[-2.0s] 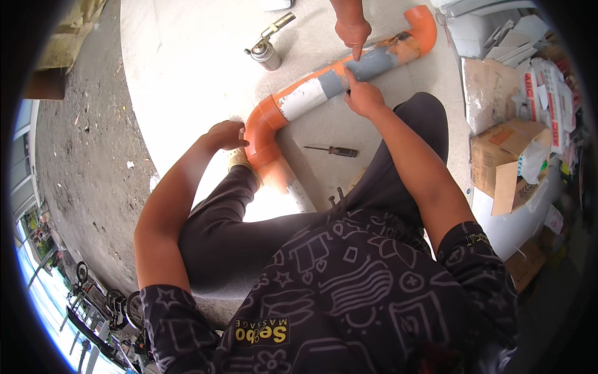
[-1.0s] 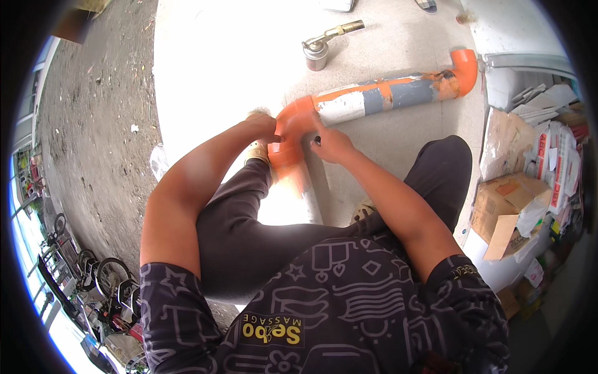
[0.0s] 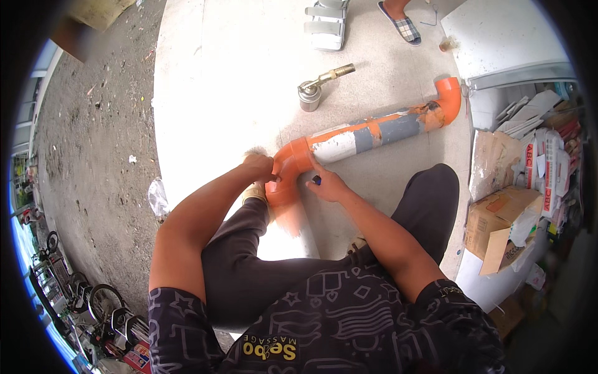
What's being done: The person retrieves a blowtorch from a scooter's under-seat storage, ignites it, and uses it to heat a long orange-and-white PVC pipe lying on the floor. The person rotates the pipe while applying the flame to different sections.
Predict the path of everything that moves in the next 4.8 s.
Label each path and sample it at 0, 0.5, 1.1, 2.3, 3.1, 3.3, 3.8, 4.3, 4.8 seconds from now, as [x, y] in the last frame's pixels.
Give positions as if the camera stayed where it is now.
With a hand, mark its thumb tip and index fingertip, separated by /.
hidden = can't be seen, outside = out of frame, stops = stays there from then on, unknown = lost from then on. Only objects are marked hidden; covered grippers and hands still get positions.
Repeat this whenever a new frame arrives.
gas canister blowtorch: [309, 93] [309, 93] [309, 93] [309, 93] [308, 97] [299, 113] stops
small blue lighter: [317, 180] [317, 188] hidden [332, 186] [332, 165] [332, 160] [336, 146] [348, 110] [344, 96]
left hand: [280, 183]/[262, 176] [279, 181]/[261, 174] [279, 181]/[262, 171] [279, 179]/[262, 168] [304, 104]/[291, 102] [293, 120]/[282, 119] [296, 117]/[282, 117] [292, 122]/[280, 122] [296, 123]/[280, 121]
right hand: [308, 186]/[312, 151] [316, 191]/[315, 160] [323, 171]/[320, 148] [329, 191]/[336, 186] [322, 166]/[325, 166] [321, 161]/[325, 162] [323, 142]/[329, 149] [338, 102]/[340, 112] [332, 91]/[341, 105]

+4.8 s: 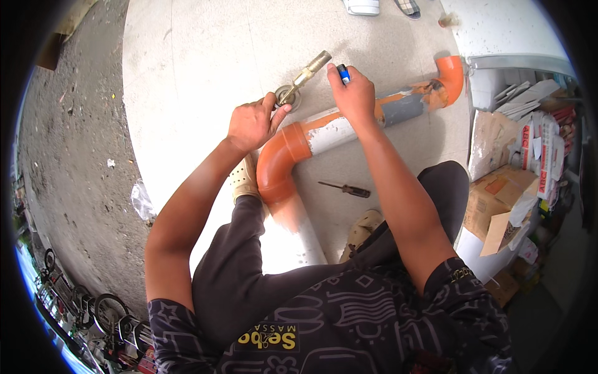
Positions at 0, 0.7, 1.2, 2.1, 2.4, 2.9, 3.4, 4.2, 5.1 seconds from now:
small blue lighter: [344, 75] [350, 192] [355, 170] [351, 170] [411, 164] [426, 251] hidden hidden hidden
left hand: [288, 109]/[269, 106] [265, 135]/[247, 137] [284, 106]/[264, 107] [283, 106]/[261, 107] [280, 126]/[252, 117] [438, 244]/[422, 238] [441, 234]/[428, 229] [426, 259]/[418, 249] [349, 259]/[331, 249]
right hand: [330, 69]/[340, 85] [345, 202]/[355, 199] [348, 173]/[356, 175] [345, 172]/[352, 174] [408, 171]/[410, 165] [426, 258]/[426, 247] [428, 234]/[428, 225] [431, 233]/[436, 232] [289, 152]/[304, 132]

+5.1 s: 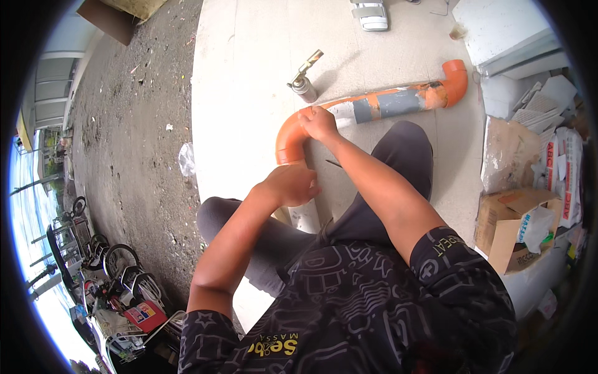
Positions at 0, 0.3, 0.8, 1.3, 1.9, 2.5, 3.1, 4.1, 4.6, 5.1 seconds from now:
gas canister blowtorch: [303, 87] [306, 81] [318, 55] [323, 49] [295, 100] [288, 78] [289, 82] stops
left hand: [318, 192]/[308, 186] [285, 205]/[279, 202] [216, 229]/[219, 228] [138, 129]/[143, 128] [297, 35]/[287, 39] [368, 112]/[361, 108] [288, 88]/[291, 76] stops
right hand: [298, 117]/[315, 109] [291, 85]/[321, 75] [299, 49]/[337, 59] [316, 38]/[333, 70] [299, 83]/[298, 111] [292, 68]/[288, 86] [294, 75]/[286, 90] [299, 79]/[289, 93] unknown

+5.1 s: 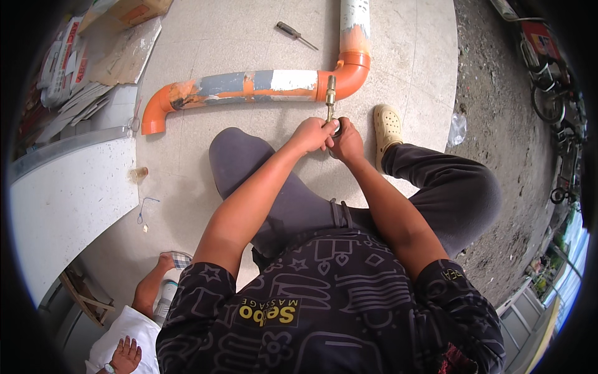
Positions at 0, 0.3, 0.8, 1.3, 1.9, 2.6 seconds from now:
orange, grey and white PVC pipe: [294, 84] [294, 84] [295, 84] [295, 83] [305, 80] [320, 82]
gas canister blowtorch: [334, 128] [335, 128] [342, 122] [333, 147] [335, 156] [332, 159]
left hand: [338, 123]/[330, 137] [340, 122]/[331, 136] [271, 72]/[275, 93] [253, 70]/[259, 83] [254, 67]/[254, 81] [243, 89]/[236, 68]
right hand: [325, 137]/[338, 126] [326, 137]/[339, 125] [330, 127]/[350, 114] [323, 156]/[339, 140] [329, 168]/[342, 150] [325, 170]/[339, 152]

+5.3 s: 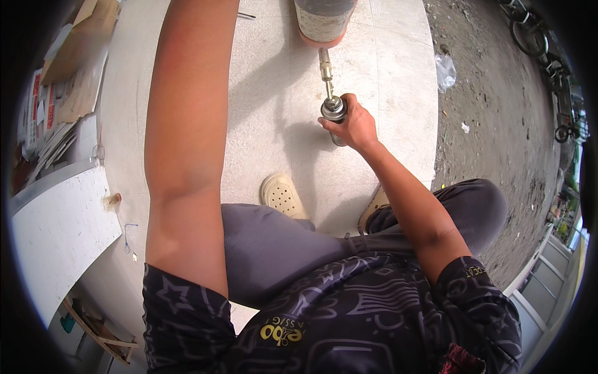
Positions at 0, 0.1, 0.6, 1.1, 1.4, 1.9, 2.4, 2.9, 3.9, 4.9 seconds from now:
gas canister blowtorch: [334, 110] [338, 109] [353, 101] [368, 95] [373, 76] [372, 58] [346, 104] [310, 106] [310, 106] [360, 98]
right hand: [322, 123]/[344, 103] [327, 121]/[347, 102] [343, 113]/[358, 89] [360, 107]/[368, 83] [367, 90]/[372, 66] [368, 72]/[369, 51] [341, 117]/[350, 94] [303, 122]/[322, 104] [301, 120]/[324, 106] [356, 111]/[365, 91]

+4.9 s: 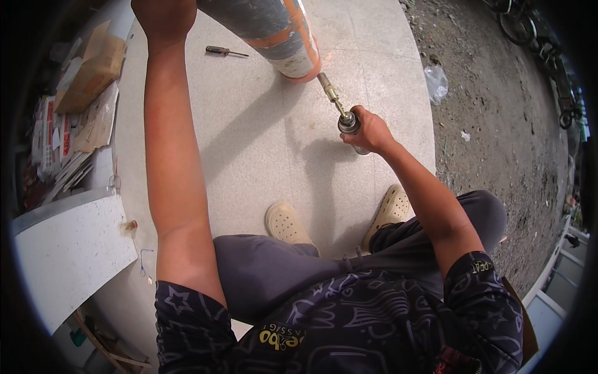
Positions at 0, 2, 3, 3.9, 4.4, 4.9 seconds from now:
orange, grey and white PVC pipe: [292, 56] [300, 50] [331, 30] [412, 4] stops
gas canister blowtorch: [349, 123] [286, 144] [350, 121] [303, 135] [292, 129] [284, 125]
right hand: [345, 137]/[353, 116] [283, 161]/[298, 142] [354, 137]/[354, 115] [300, 149]/[312, 128] [280, 134]/[299, 115] [271, 126]/[293, 110]

